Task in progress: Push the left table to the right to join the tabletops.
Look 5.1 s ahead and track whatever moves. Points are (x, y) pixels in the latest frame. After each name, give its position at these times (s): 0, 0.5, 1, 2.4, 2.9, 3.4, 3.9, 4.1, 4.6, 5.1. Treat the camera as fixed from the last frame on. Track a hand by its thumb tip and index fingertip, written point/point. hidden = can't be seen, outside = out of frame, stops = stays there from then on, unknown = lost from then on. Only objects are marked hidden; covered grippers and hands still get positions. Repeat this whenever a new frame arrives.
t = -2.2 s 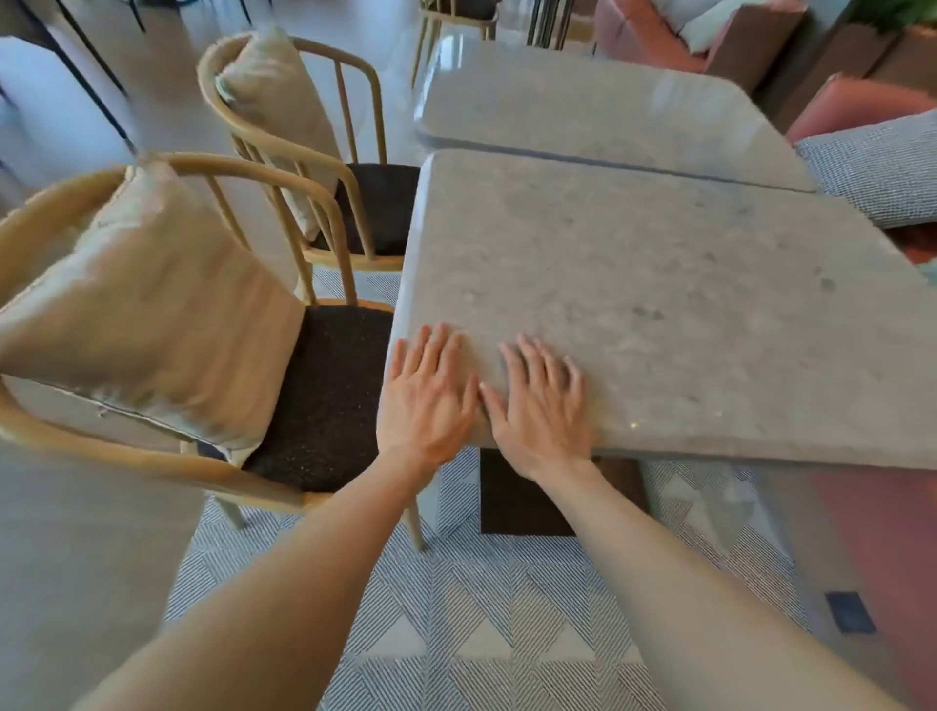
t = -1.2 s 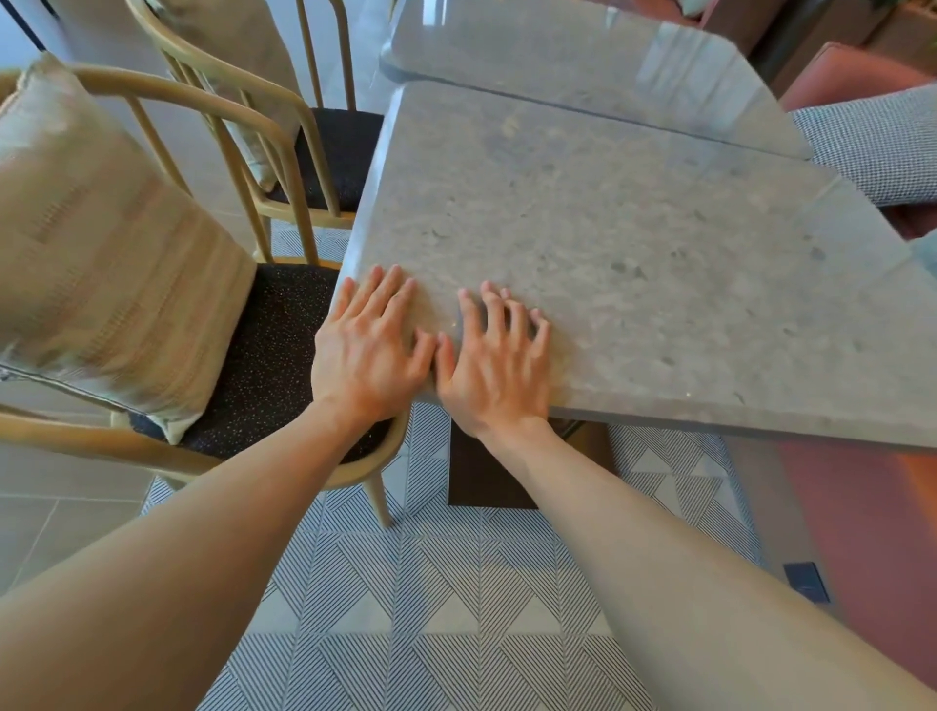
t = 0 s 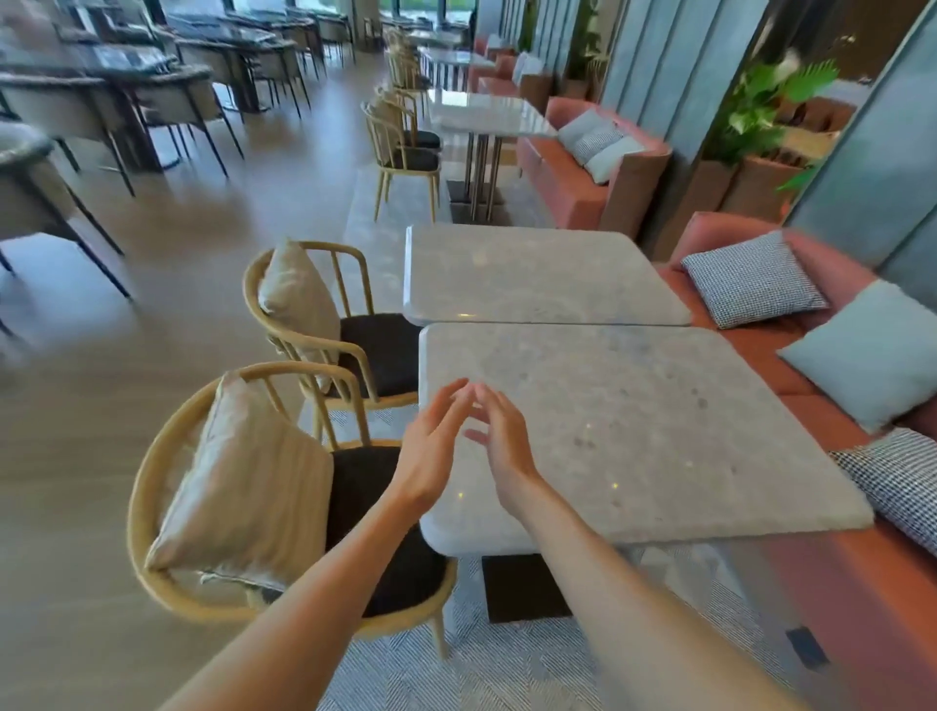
grey marble table: (615, 422) (615, 422) (615, 422) (615, 422) (615, 422) (615, 422) (615, 422) (605, 448) (600, 459) (609, 461)
left hand: (469, 389)/(474, 376) (327, 363)/(345, 337) (4, 236)/(72, 227) (280, 212)/(290, 217) (386, 306)/(390, 314) (407, 347)/(401, 365) (433, 349)/(435, 372) (426, 364)/(431, 381) (421, 360)/(425, 377) (427, 356)/(432, 372)
right hand: (475, 380)/(454, 380) (436, 364)/(412, 354) (192, 308)/(190, 292) (279, 263)/(286, 254) (384, 358)/(382, 347) (394, 422)/(391, 453) (425, 420)/(429, 441) (426, 430)/(433, 435) (425, 429)/(427, 438) (431, 423)/(438, 434)

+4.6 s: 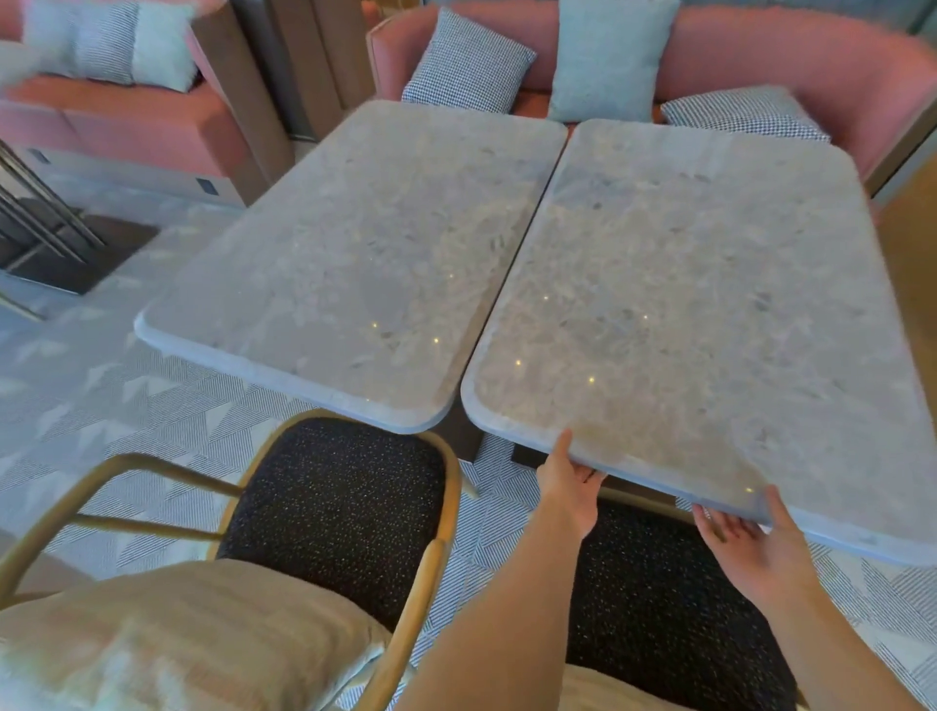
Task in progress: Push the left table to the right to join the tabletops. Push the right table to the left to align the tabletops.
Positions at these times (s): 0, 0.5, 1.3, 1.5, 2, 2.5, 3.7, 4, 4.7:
grey marble table: (703, 305) (697, 301) (696, 317) (696, 316) (692, 314) (677, 300) (548, 258) stops
left hand: (579, 433)/(579, 442) (564, 420)/(565, 429) (560, 443)/(555, 448) (558, 444)/(556, 450) (555, 446)/(555, 449) (543, 447)/(548, 456) unknown
right hand: (758, 481)/(728, 485) (742, 467)/(733, 465) (731, 493)/(723, 495) (730, 495)/(725, 495) (730, 496)/(723, 491) (709, 496)/(702, 495) unknown

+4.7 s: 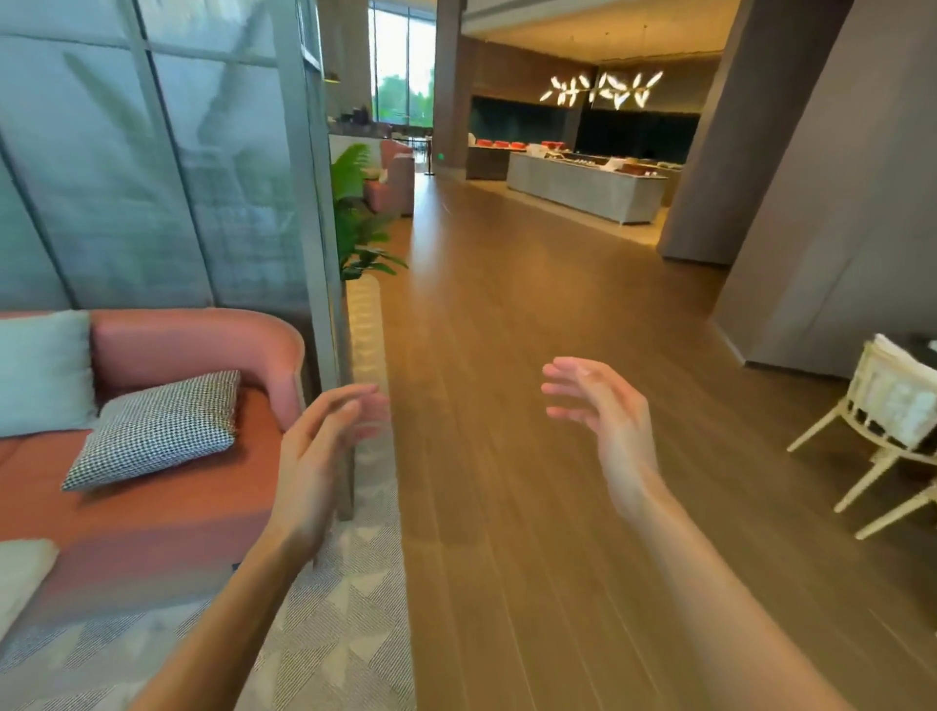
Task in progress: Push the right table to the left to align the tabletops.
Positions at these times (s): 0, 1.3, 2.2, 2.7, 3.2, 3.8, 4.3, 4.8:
left hand: (363, 399)/(386, 385) (410, 179)/(412, 178) (392, 159)/(393, 158) (370, 162)/(373, 159) (340, 173)/(342, 172) (305, 189)/(305, 191) (292, 213)/(286, 216) (292, 220)/(287, 222)
right hand: (578, 369)/(553, 365) (433, 175)/(428, 176) (412, 152)/(408, 154) (389, 154)/(386, 156) (356, 165)/(354, 168) (308, 181)/(309, 182) (294, 211)/(287, 213) (290, 217)/(285, 217)

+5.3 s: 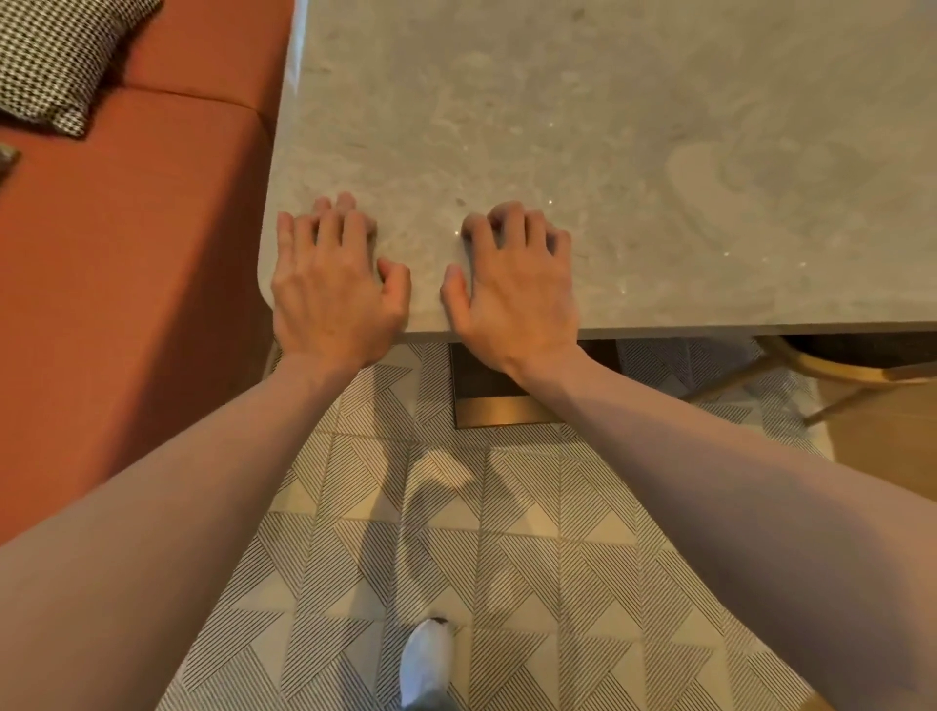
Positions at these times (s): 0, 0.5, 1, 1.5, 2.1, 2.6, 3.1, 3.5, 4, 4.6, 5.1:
beige marble table: (644, 103) (617, 79) (580, 90) (561, 95) (661, 166) (666, 190) (662, 183) (636, 200) (629, 103) stops
left hand: (382, 262)/(355, 226) (346, 212)/(332, 187) (325, 173)/(312, 140) (352, 184)/(328, 168) (883, 252)/(827, 224) outside/(890, 227) outside/(899, 204) outside/(894, 210) (911, 175)/(865, 181) unknown
right hand: (455, 261)/(482, 236) (417, 221)/(447, 195) (397, 191)/(427, 168) (430, 218)/(443, 180) outside outside outside outside outside outside outside

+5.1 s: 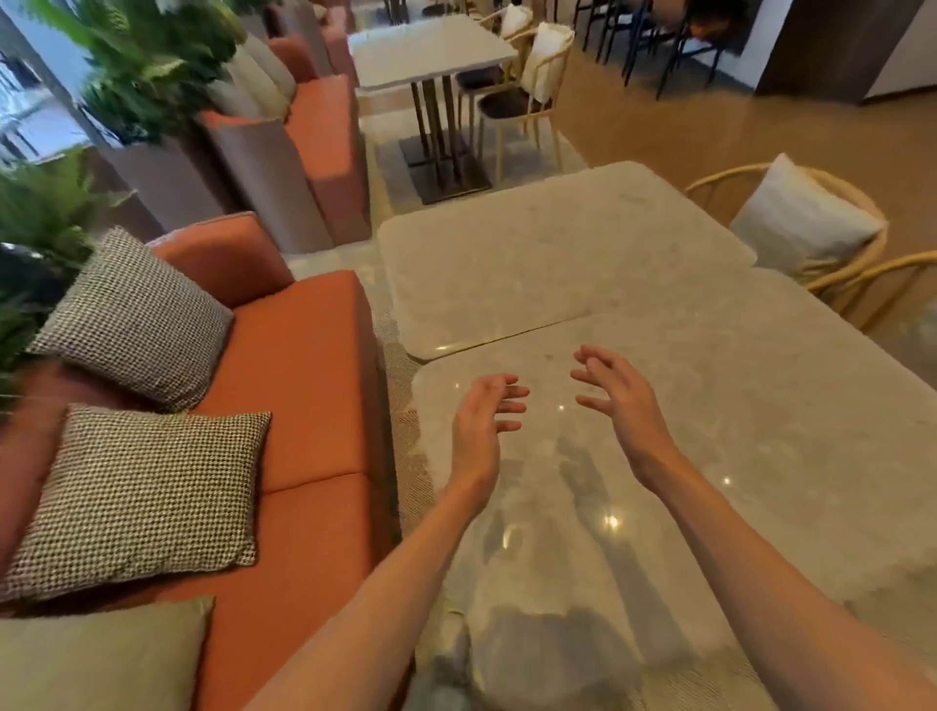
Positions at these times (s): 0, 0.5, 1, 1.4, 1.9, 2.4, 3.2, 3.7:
beige marble table: (688, 454) (688, 454) (688, 454) (688, 454) (688, 454) (662, 457) (652, 457) (650, 450)
left hand: (497, 375)/(519, 380) (520, 320)/(537, 328) (539, 303)/(556, 318) (513, 349)/(517, 362) (432, 377)/(429, 380) (436, 384)/(436, 404) (430, 386)/(435, 402) (428, 385)/(435, 400)
right hand: (590, 357)/(581, 345) (564, 352)/(561, 343) (574, 344)/(575, 337) (534, 412)/(530, 411) (442, 475)/(437, 469) (459, 509)/(464, 514) (449, 498)/(458, 510) (450, 501)/(458, 507)

